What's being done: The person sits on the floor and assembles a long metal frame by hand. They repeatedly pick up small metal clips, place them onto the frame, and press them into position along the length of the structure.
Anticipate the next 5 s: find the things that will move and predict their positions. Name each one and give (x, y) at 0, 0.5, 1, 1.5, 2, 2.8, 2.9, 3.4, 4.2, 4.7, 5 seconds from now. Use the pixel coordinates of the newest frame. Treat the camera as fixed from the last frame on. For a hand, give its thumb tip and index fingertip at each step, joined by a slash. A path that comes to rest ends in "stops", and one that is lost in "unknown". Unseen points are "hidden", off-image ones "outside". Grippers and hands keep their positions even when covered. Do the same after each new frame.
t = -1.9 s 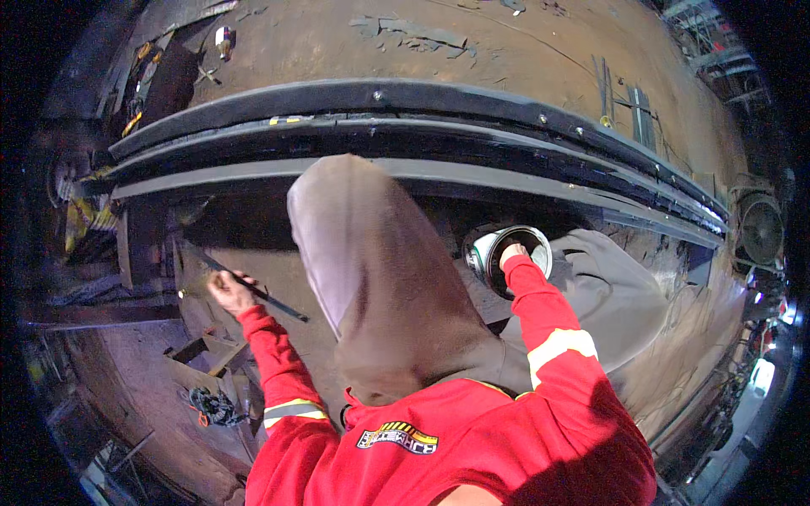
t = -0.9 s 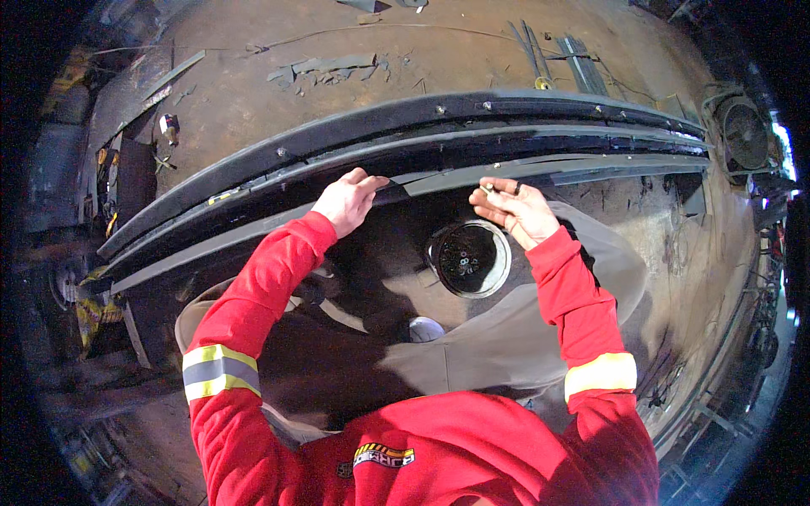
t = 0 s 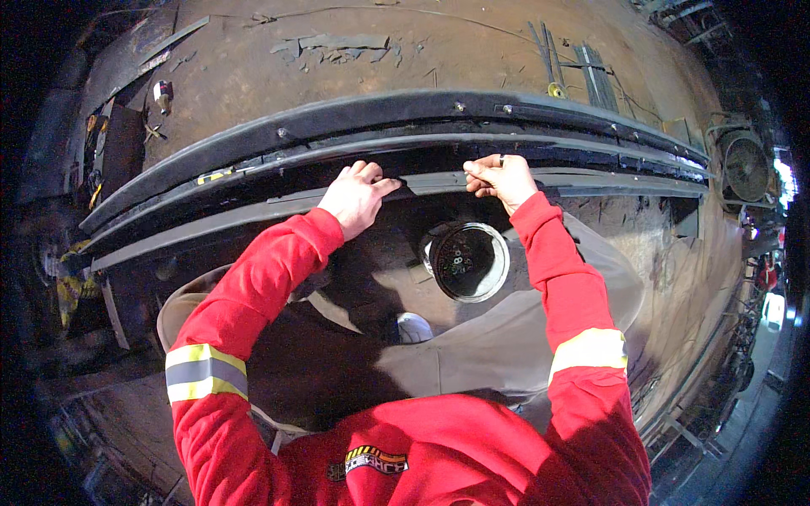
flat dark metal strip with holes: (418, 181) (395, 186) (398, 187) (391, 184) (390, 188) (391, 184) (388, 187) (391, 187) hidden hidden hidden
flat dark metal strip with holes: hidden hidden hidden hidden hidden hidden hidden hidden (143, 244) (138, 396) (236, 313)
small silver screw: (466, 171) (473, 162) (465, 168) (463, 163) (469, 167) (468, 172) (467, 175) (468, 173) (602, 116) (562, 123) (551, 139)
left hand: (376, 198)/(395, 182) (405, 207)/(404, 178) (405, 206)/(403, 181) (404, 195)/(400, 186) (393, 188)/(396, 182) (395, 186)/(396, 181) (393, 186)/(395, 179) (395, 187)/(395, 178) (97, 224)/(98, 223) (137, 416)/(131, 408) (238, 322)/(240, 321)
right hand: (469, 164)/(470, 168) (478, 159)/(479, 161) (472, 168)/(472, 165) (465, 165)/(468, 161) (472, 160)/(473, 161) (467, 167)/(472, 163) (469, 167)/(475, 164) (470, 166)/(474, 164) (614, 121)/(596, 116) (566, 119)/(549, 123) (558, 136)/(546, 140)

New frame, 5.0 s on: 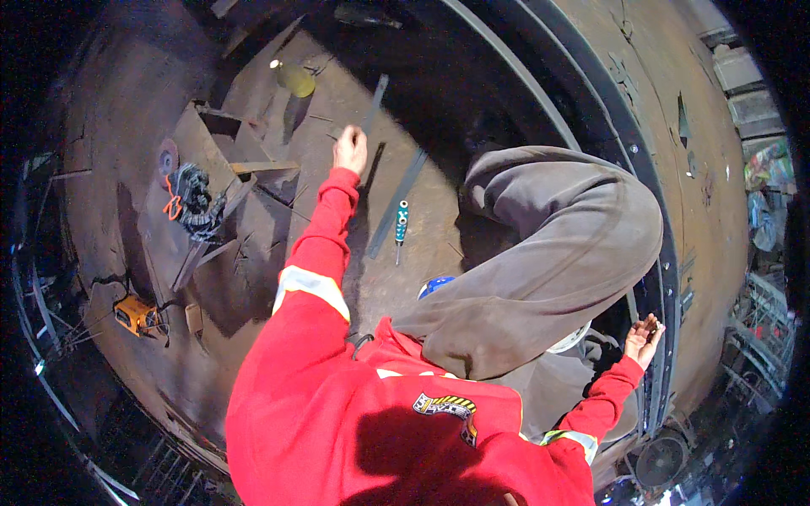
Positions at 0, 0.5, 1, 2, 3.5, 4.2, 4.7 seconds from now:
flat dark metal strip with holes: (367, 124) (378, 174) (378, 174) (378, 174) hidden hidden hidden
small silver screw: (659, 326) (653, 327) (652, 325) hidden (624, 281) stops
left hand: (360, 132)/(358, 132) (416, 173)/(404, 165) (404, 167)/(396, 170) (434, 92)/(433, 83) (603, 234)/(613, 246) stops
right hand: (663, 329)/(658, 324) (657, 330)/(652, 325) (656, 329)/(650, 324) (664, 333)/(663, 325) (631, 277)/(626, 278) stops

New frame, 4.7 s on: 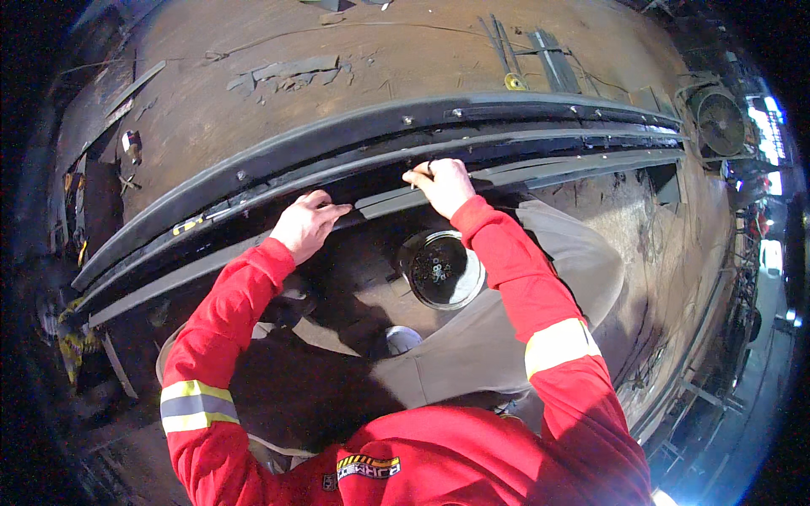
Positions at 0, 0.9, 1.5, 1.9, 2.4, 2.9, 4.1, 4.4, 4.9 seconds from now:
flat dark metal strip with holes: (377, 199) (378, 199) (366, 205) (351, 211) (349, 210) (352, 212) (350, 208) (347, 211) (339, 211)
small silver screw: (413, 186) (414, 187) hidden hidden hidden hidden hidden hidden (388, 190)
left hand: (333, 218)/(349, 207) (333, 218)/(347, 208) (345, 239)/(349, 207) (350, 249)/(352, 205) (343, 253)/(334, 207) (339, 255)/(334, 208) (326, 242)/(332, 205) (327, 240)/(333, 204) (279, 252)/(266, 219)
right hand: (405, 175)/(412, 177) (404, 179)/(414, 181) (405, 179)/(417, 178) (414, 181)/(425, 175) (417, 180)/(427, 177) (416, 177)/(426, 178) (414, 179)/(428, 168) (419, 182)/(431, 168) (389, 193)/(392, 187)

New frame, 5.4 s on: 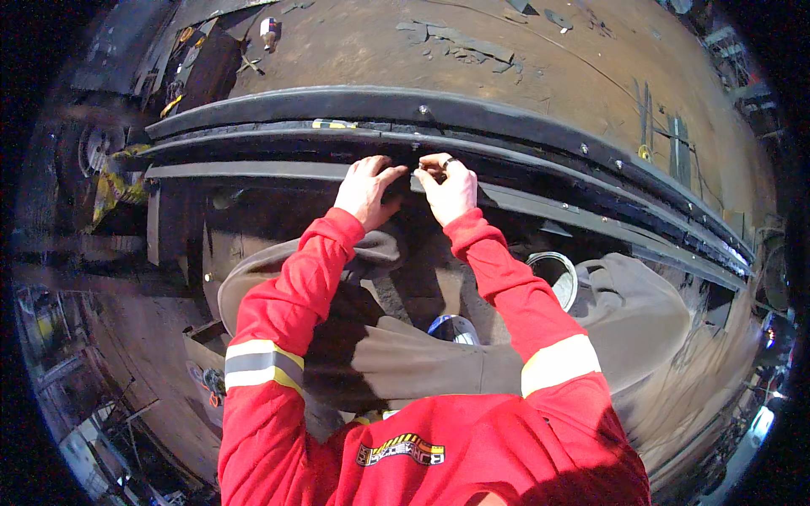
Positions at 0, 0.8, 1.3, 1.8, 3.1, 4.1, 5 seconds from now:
left hand: (397, 198)/(403, 169) (393, 197)/(404, 173) (394, 197)/(402, 173) (399, 195)/(403, 173) (395, 195)/(404, 165) (348, 156)/(331, 153) (296, 163)/(293, 136)
right hand: (421, 172)/(425, 161) (418, 167)/(420, 162) (416, 172)/(417, 166) (417, 178)/(417, 173) (417, 172)/(417, 164) (414, 179)/(416, 170) (428, 194)/(415, 168)

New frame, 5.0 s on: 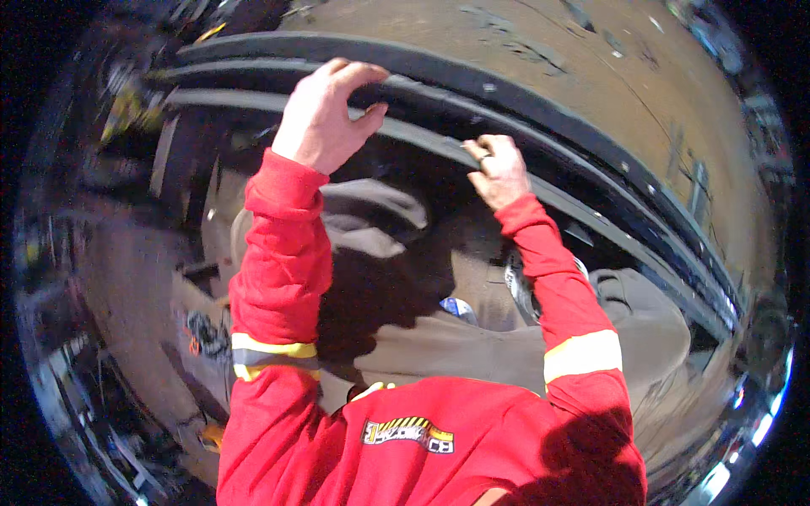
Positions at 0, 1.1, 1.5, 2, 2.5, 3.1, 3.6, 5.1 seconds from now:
flat dark metal strip with holes: hidden (335, 239) (335, 240) (334, 243) (313, 227) (580, 150) (555, 151) (545, 142)
left hand: (372, 98)/(377, 70) (361, 247)/(352, 244) (360, 247)/(354, 244) (354, 249)/(346, 244) (323, 229)/(318, 227) (556, 145)/(565, 133) (540, 149)/(549, 143) (528, 136)/(527, 134)
right hand: (475, 171)/(470, 143) (581, 152)/(585, 118) (575, 173)/(577, 106) (580, 158)/(562, 100) (563, 147)/(582, 115) (587, 145)/(579, 145) (592, 167)/(588, 171) (585, 162)/(580, 160)

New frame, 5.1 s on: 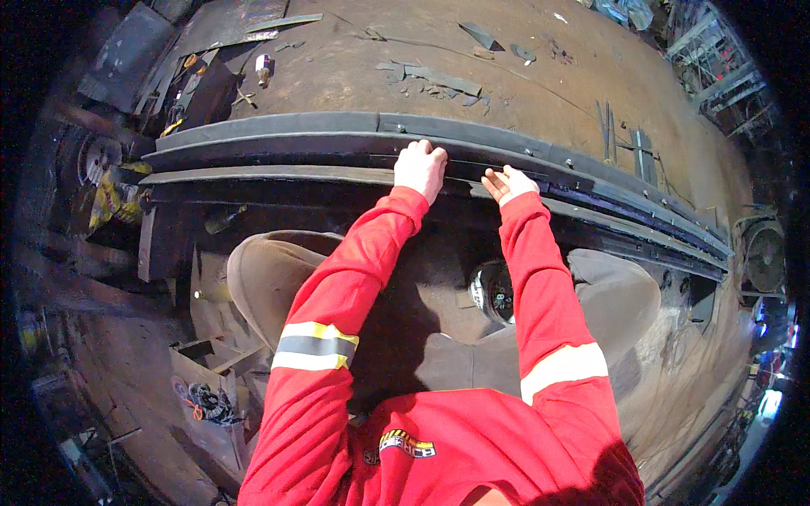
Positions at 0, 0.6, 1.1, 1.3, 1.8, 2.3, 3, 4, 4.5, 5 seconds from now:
flat dark metal strip with holes: (462, 162) (480, 183) hidden hidden hidden hidden hidden hidden hidden hidden
bunch of dark metal strips: (607, 132) (607, 132) (607, 132) (607, 132) (607, 132) (608, 125) (610, 128) (538, 13) (625, 66) (567, 244)
left hand: (443, 161)/(442, 160) (449, 185)/(440, 178) (321, 344)/(316, 349) (323, 344)/(321, 349) (491, 144)/(491, 114) (537, 155)/(515, 138) (537, 150)/(515, 136) (505, 14)/(505, 16) (129, 200)/(126, 199) (323, 315)/(316, 313)
right hand: (507, 166)/(504, 167) (530, 161)/(518, 161) (739, 272)/(724, 299) (712, 237)/(700, 244) (639, 157)/(647, 160) (604, 147)/(618, 145) (601, 148)/(607, 148) (554, 27)/(541, 36) (667, 15)/outside (617, 200)/(610, 196)

